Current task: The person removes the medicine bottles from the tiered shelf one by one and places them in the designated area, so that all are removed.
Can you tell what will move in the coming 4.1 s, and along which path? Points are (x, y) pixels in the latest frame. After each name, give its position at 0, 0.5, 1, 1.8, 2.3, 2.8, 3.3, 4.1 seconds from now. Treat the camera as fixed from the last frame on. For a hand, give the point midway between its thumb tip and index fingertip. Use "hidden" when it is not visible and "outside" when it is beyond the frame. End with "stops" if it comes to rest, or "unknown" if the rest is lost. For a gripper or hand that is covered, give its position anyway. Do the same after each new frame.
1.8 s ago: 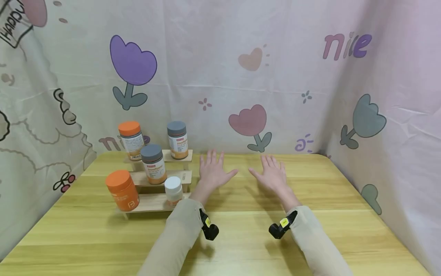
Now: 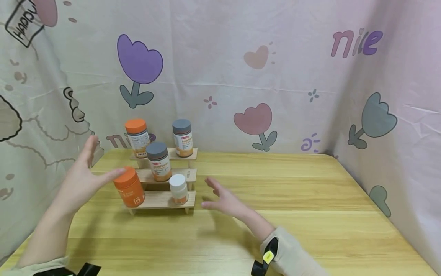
three-tier wooden shelf: (165, 182) (165, 182) (164, 181) (168, 181) (181, 180) (197, 179) (210, 180) (213, 180)
small gray-capped bottle: (183, 138) (183, 138) (183, 138) (186, 139) (201, 138) (217, 138) (230, 139) (234, 139)
orange-capped bottle with white label: (139, 138) (139, 138) (139, 138) (141, 138) (158, 138) (175, 137) (189, 137) (193, 138)
large gray-capped bottle: (159, 162) (159, 162) (159, 162) (163, 162) (178, 161) (196, 160) (210, 161) (213, 162)
solid orange bottle: (129, 188) (129, 188) (129, 188) (132, 188) (148, 186) (168, 184) (182, 184) (186, 185)
small white bottle: (179, 189) (179, 189) (179, 189) (182, 190) (197, 188) (214, 186) (228, 189) (232, 189)
left hand: (99, 151) (100, 190) (117, 204) (119, 205) (135, 204) (153, 203) (168, 203) (171, 202)
right hand: (199, 190) (191, 201) (189, 204) (194, 204) (208, 203) (225, 202) (240, 204) (246, 202)

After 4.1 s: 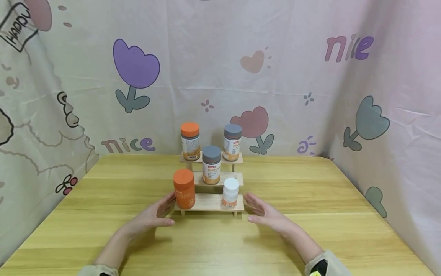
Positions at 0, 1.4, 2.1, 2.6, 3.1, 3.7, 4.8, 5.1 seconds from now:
small gray-capped bottle: (232, 143) (232, 143) (232, 143) (232, 143) (239, 142) (260, 147) (267, 168) (267, 169)
right hand: (245, 206) (241, 134) (231, 130) (230, 129) (237, 127) (260, 134) (268, 158) (268, 159)

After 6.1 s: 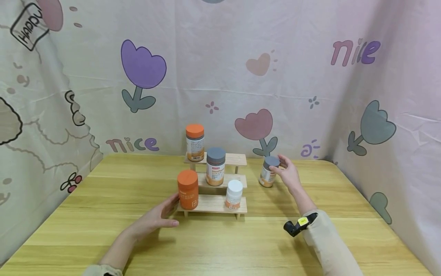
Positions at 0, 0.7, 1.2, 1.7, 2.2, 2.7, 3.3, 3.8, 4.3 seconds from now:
orange-capped bottle with white label: (195, 143) (195, 143) (195, 143) (195, 143) (195, 143) (195, 143) (196, 143) (203, 140) (218, 137)
right hand: (273, 161) (275, 143) (259, 126) (233, 119) (208, 119) (193, 125) (189, 127) (197, 125) (214, 123)

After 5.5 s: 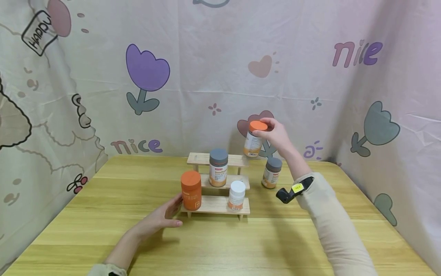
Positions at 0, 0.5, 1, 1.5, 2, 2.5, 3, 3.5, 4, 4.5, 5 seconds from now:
orange-capped bottle with white label: (255, 140) (270, 142) (284, 143) (298, 148) (303, 157) (304, 164) (302, 171) (301, 172) stops
right hand: (254, 125) (270, 128) (286, 130) (301, 134) (306, 144) (306, 153) (305, 159) unknown

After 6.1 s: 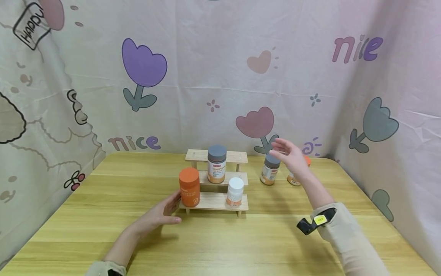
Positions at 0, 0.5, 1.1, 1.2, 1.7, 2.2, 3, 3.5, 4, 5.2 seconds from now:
large gray-capped bottle: (216, 164) (216, 164) (216, 164) (216, 164) (216, 164) (216, 164) (216, 164) (217, 164) (222, 158) (255, 150)
right hand: (270, 146) (251, 148) (236, 151) (234, 151) (225, 151) (217, 153) (213, 154) (213, 154) (219, 147) (255, 137)

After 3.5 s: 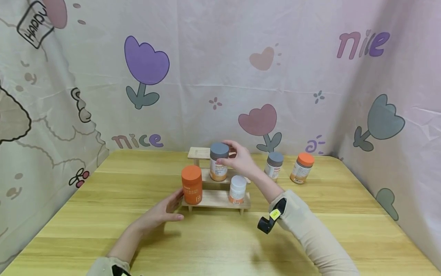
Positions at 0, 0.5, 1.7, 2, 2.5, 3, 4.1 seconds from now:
large gray-capped bottle: (219, 162) (224, 156) (258, 148) (269, 149) (284, 154) (295, 164) (295, 178)
right hand: (215, 152) (222, 145) (257, 135) (269, 137) (285, 143) (296, 153) (296, 169)

